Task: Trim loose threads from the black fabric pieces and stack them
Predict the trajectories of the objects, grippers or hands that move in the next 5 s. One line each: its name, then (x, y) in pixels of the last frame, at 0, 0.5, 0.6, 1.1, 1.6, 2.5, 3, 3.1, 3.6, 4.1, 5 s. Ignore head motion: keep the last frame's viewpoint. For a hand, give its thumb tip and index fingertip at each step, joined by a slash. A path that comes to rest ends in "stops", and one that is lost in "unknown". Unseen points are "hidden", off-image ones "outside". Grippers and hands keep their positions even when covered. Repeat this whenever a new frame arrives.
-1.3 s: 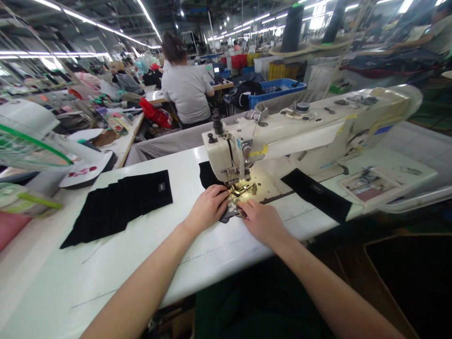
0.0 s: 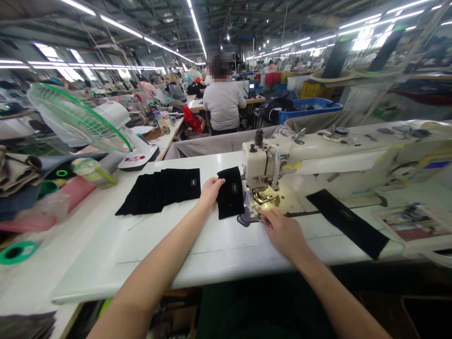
black fabric piece with label: (230, 192) (229, 214) (231, 215) (233, 218) (237, 223) (197, 178) (196, 183) stops
black fabric piece with label: (347, 221) (347, 221) (347, 221) (347, 221) (347, 221) (347, 221) (337, 211) (324, 211) (271, 235) (254, 241) (263, 260)
small thread snips: hidden hidden hidden hidden hidden hidden (341, 230) (337, 232) (334, 240) (309, 237) (293, 239)
left hand: (225, 180)/(221, 185) (216, 201)/(217, 204) (218, 202)/(221, 202) (225, 213)/(230, 205) (231, 216)/(235, 210) (199, 181)/(195, 172) (264, 219)/(261, 219) (291, 237)/(290, 236) (270, 228)/(266, 216) (232, 225)/(226, 218) (277, 232)/(275, 234)
right hand: (265, 219)/(260, 214) (248, 222)/(249, 218) (250, 221)/(249, 222) (266, 213)/(263, 224) (256, 223)/(253, 223) (277, 221)/(279, 234) (339, 227)/(334, 228) (331, 230)/(327, 227) (317, 237)/(312, 231) (290, 237)/(290, 235) (298, 233)/(287, 230)

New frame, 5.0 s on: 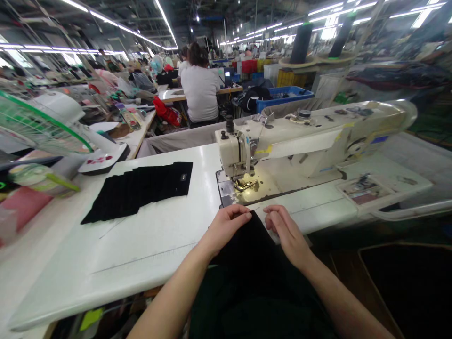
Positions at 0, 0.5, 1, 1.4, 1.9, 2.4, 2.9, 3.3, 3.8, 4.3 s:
black fabric piece with label: (244, 243) (247, 247) (248, 248) (250, 247) (251, 234) (246, 241) (248, 243) (248, 243) (249, 235) (243, 236)
small thread snips: (269, 219) (259, 218) (261, 219) (269, 216) (276, 215) (256, 220) (249, 218) (246, 215) (266, 212) (245, 213)
left hand: (254, 215)/(253, 218) (256, 220)/(257, 221) (258, 222)/(257, 224) (257, 221)/(255, 222) (233, 206)/(250, 210) (240, 215)/(244, 206) (241, 217)/(246, 208) (243, 219)/(248, 210) (241, 215)/(244, 213) (237, 215)/(239, 217)
right hand: (273, 213)/(264, 212) (261, 222)/(255, 217) (261, 221)/(256, 219) (262, 218)/(258, 213) (260, 216)/(261, 218) (253, 222)/(249, 208) (250, 221)/(244, 213) (251, 220)/(244, 213) (257, 212)/(259, 202) (250, 218)/(245, 204)

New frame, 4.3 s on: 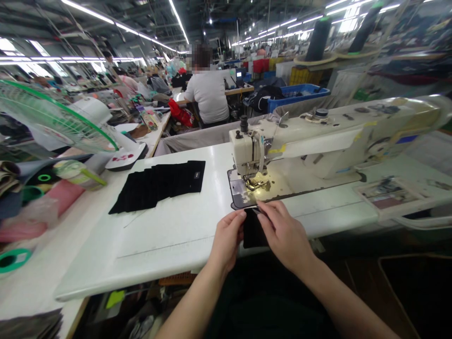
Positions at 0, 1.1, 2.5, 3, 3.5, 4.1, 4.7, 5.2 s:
left hand: (249, 212)/(251, 214) (254, 214)/(256, 214) (252, 213)/(254, 213) (250, 213)/(251, 212) (254, 216)/(252, 212) (256, 217)/(253, 215) (251, 216)/(249, 215) (250, 216)/(248, 214)

